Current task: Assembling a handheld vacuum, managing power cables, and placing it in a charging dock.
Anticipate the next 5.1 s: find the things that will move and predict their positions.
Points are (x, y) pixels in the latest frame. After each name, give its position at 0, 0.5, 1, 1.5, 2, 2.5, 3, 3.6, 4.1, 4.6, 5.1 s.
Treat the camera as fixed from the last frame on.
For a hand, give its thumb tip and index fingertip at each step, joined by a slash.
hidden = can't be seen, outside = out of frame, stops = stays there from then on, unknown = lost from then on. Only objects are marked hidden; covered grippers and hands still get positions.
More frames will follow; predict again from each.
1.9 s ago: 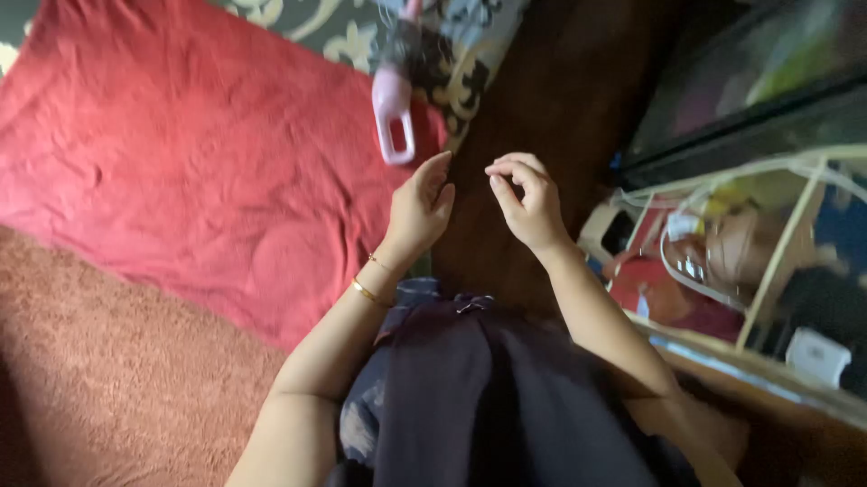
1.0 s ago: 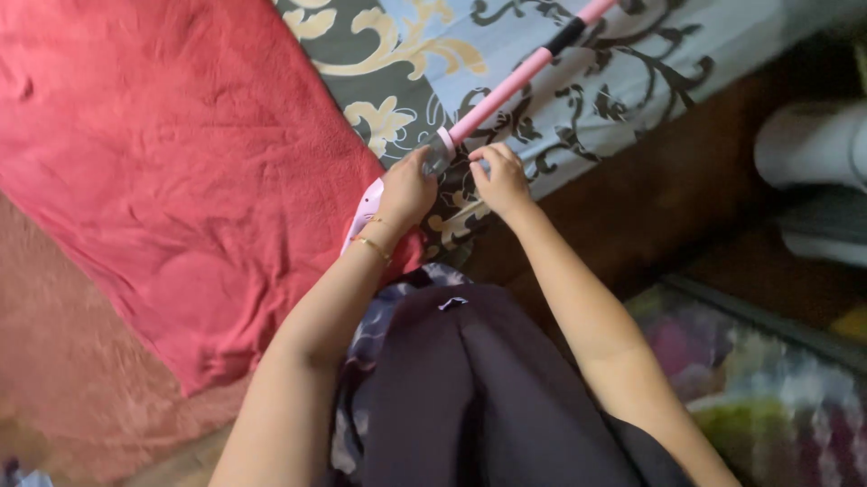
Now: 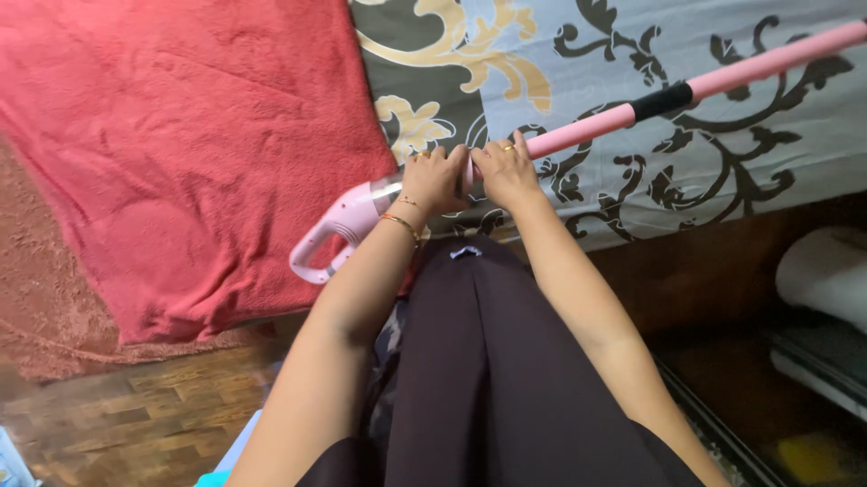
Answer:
pink handheld vacuum body: (373, 207) (247, 222) (187, 266) (168, 277) (191, 259) (173, 264) (236, 221) (181, 228) (208, 234) stops
pink extension tube with black cuff: (583, 131) (576, 151) (536, 161) (530, 168) (555, 180) (601, 145) (464, 183) (454, 166) (440, 157) (415, 171) (311, 177)
pink extension tube with black cuff: (779, 60) (857, 163) (781, 196) (754, 221) (802, 265) (838, 222) (555, 268) (536, 228) (571, 216) (558, 239) (516, 236)
pink vacuum nozzle head: hidden hidden hidden hidden hidden hidden (624, 315) (583, 257) (622, 238) (620, 258) (601, 247)
left hand: (462, 203)/(461, 156) (375, 221)/(376, 174) (302, 285)/(312, 203) (282, 294)/(300, 206) (301, 266)/(300, 217) (269, 280)/(274, 212) (307, 221)/(283, 168) (223, 192)/(232, 169) (256, 207)/(234, 182) (332, 212)/(323, 196) (221, 255)/(195, 230)
right hand: (486, 166)/(476, 156) (411, 176)/(411, 165) (353, 221)/(353, 207) (331, 226)/(333, 222) (350, 221)/(352, 212) (386, 185)/(364, 170) (289, 214)/(258, 194) (306, 205)/(269, 170) (414, 205)/(409, 160) (412, 222)/(416, 181) (435, 217)/(433, 178)

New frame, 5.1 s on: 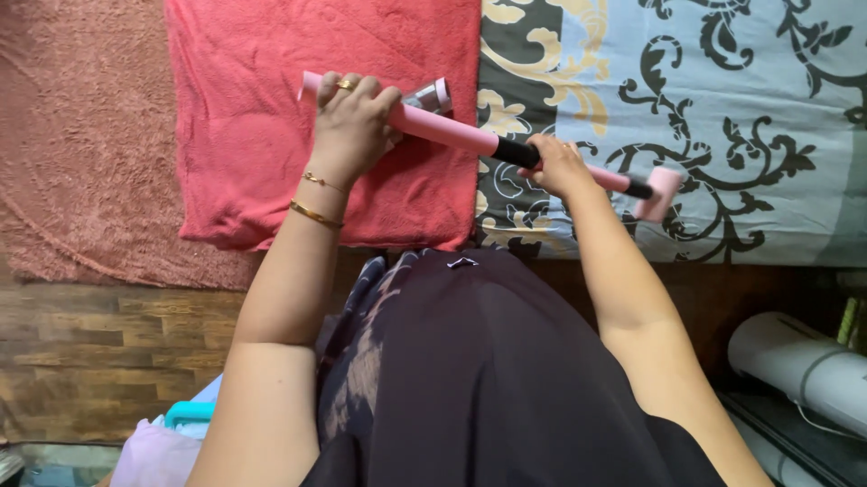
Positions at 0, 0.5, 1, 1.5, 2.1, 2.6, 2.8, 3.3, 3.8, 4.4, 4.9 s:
pink extension tube with black cuff: (423, 124) (320, 153) (256, 174) (383, 105) (406, 86) (376, 85) (375, 93) (362, 74) (398, 120) (390, 133) (371, 118)
pink extension tube with black cuff: (600, 177) (566, 144) (601, 127) (451, 87) (453, 60) (406, 38) (395, 44) (390, 36) (370, 32) (324, 38) (299, 40)
pink vacuum nozzle head: (658, 195) (670, 139) (712, 146) (528, 123) hidden hidden hidden (460, 185) (471, 185) (466, 177) (483, 143)
left hand: (394, 133)/(394, 105) (436, 141)/(431, 144) (364, 149)/(357, 129) (412, 117)/(392, 92) (442, 118)/(428, 69) (415, 78)/(397, 35) (390, 56)/(377, 27) (404, 83)/(375, 51) (409, 61)/(388, 41) (378, 45)/(366, 51) (359, 47)/(355, 55)
right hand: (518, 173)/(527, 143) (466, 142)/(473, 138) (495, 103)/(507, 109) (427, 77)/(440, 67) (427, 92)/(434, 60) (434, 136)/(438, 50) (418, 168)/(422, 83) (411, 143)/(431, 77) (418, 111)/(426, 80) (436, 151)/(439, 111) (434, 143)/(437, 111)

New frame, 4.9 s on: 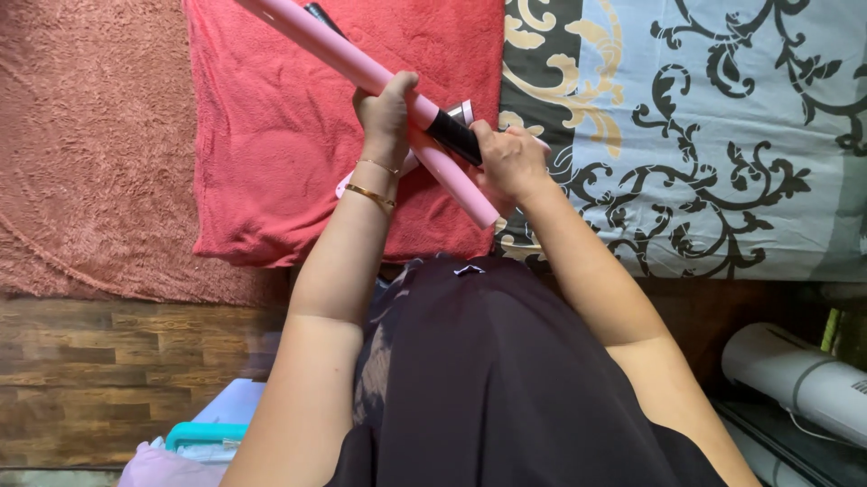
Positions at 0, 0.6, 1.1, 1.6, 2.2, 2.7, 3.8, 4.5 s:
pink extension tube with black cuff: (416, 139) (308, 106) (388, 144) (483, 100) (586, 274) (560, 383) (472, 418) (473, 409)
pink extension tube with black cuff: (349, 62) (195, 34) (366, 61) (532, 92) (693, 247) (599, 426) outside (470, 437)
pink vacuum nozzle head: (523, 165) (530, 194) (487, 160) (527, 183) (564, 336) (486, 433) (428, 438) (430, 391)
left hand: (410, 71)/(404, 78) (260, 32)/(250, 41) (403, 91)/(382, 83) (485, 156)/(496, 105) (649, 286)/(687, 223) (577, 396)/(589, 384) (474, 427)/(466, 421) (477, 408)/(473, 407)
right hand: (473, 164)/(478, 133) (514, 154)/(525, 135) (483, 128)/(504, 99) (537, 157)/(555, 133) (575, 291)/(591, 273) (532, 406)/(542, 399) (468, 454)/(462, 441) (457, 411)/(454, 401)

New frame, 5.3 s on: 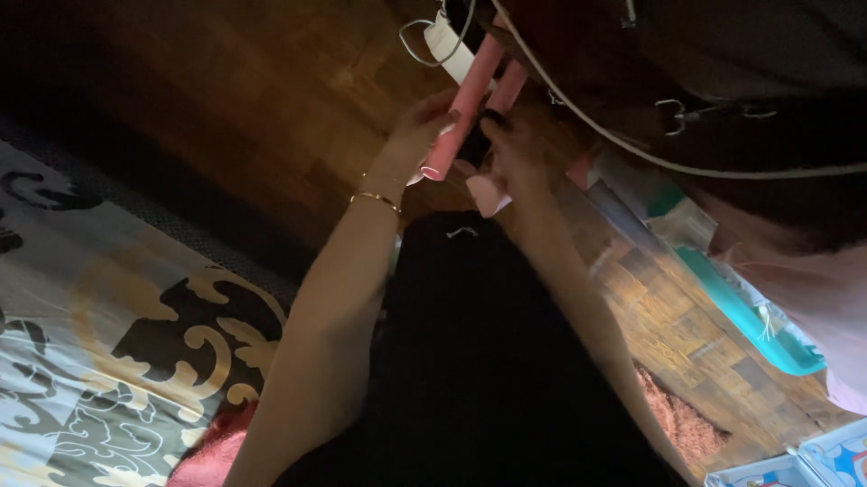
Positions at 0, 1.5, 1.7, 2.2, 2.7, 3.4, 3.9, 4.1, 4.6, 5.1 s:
pink extension tube with black cuff: (469, 92) (483, 74) (479, 63) (483, 62) (468, 49) (477, 50) (472, 35) (466, 31) (463, 10) (463, 10)
pink extension tube with black cuff: (503, 97) (504, 88) (501, 78) (506, 71) (506, 71) hidden hidden hidden hidden hidden
pink vacuum nozzle head: (489, 192) (500, 144) (491, 136) (489, 161) (494, 111) (473, 96) (476, 98) (470, 99) (495, 67) (483, 71)
left hand: (458, 114)/(461, 92) (468, 116)/(451, 89) (465, 103)/(447, 87) (453, 80)/(454, 71) (445, 82)/(416, 81) (457, 102)/(439, 74) (460, 74)/(452, 62) (448, 64)/(439, 52) (476, 72)/(459, 28) (468, 96)/(460, 64)
right hand: (480, 143)/(480, 131) (528, 106)/(526, 100) (513, 111)/(509, 111) (493, 134)/(503, 102) (504, 121)/(519, 90) (488, 91)/(501, 64) (495, 76)/(509, 51) (488, 73)/(505, 49) (498, 72)/(521, 46) (482, 97)/(487, 75)

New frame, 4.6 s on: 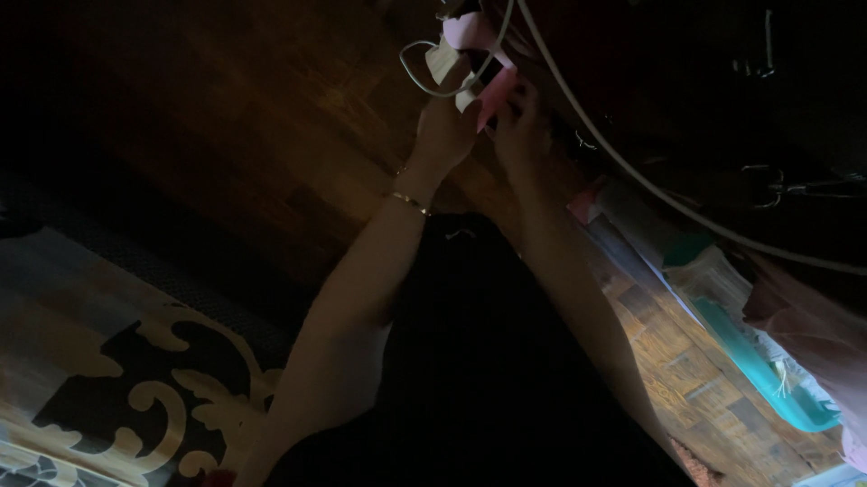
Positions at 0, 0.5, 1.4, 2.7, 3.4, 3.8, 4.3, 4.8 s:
pink vacuum nozzle head: (494, 95) (487, 102) (472, 149) (472, 149) (472, 149) hidden hidden hidden
left hand: (477, 101)/(461, 55) (470, 127)/(463, 92) outside unknown
right hand: (497, 100)/(522, 75) (485, 129)/(490, 105) outside unknown

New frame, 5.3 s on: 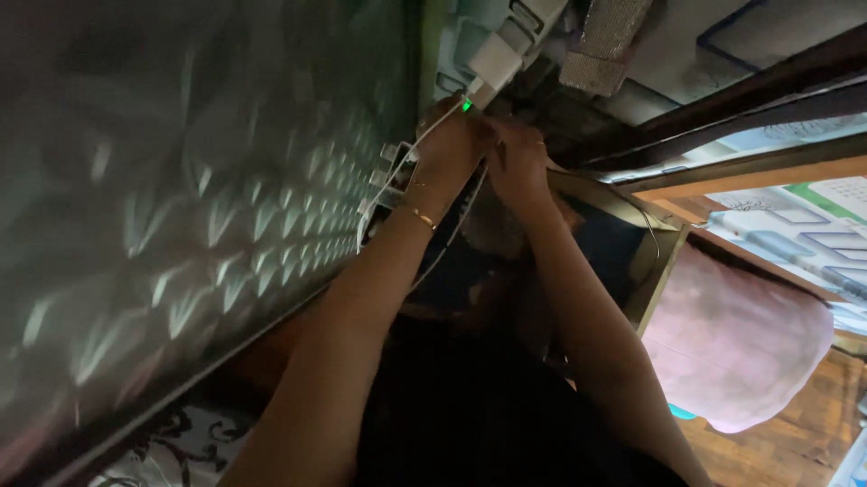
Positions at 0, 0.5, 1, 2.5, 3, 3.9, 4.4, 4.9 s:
white charging cable: (463, 214) (469, 212) (466, 216) (478, 242) (468, 239) (472, 237) (462, 239) (469, 237)
left hand: (484, 119)/(462, 87) (479, 116)/(465, 89) (478, 125)/(472, 109) (507, 126)/(483, 111) (519, 119)/(500, 120) (526, 122)/(514, 128) (532, 122)/(522, 123) (530, 121)/(519, 124)
right hand: (491, 147)/(489, 123) (499, 133)/(494, 114) (506, 141)/(503, 119) (503, 156)/(508, 148) (497, 161)/(497, 162) (509, 164)/(509, 156) (507, 163)/(500, 163) (510, 156)/(503, 152)

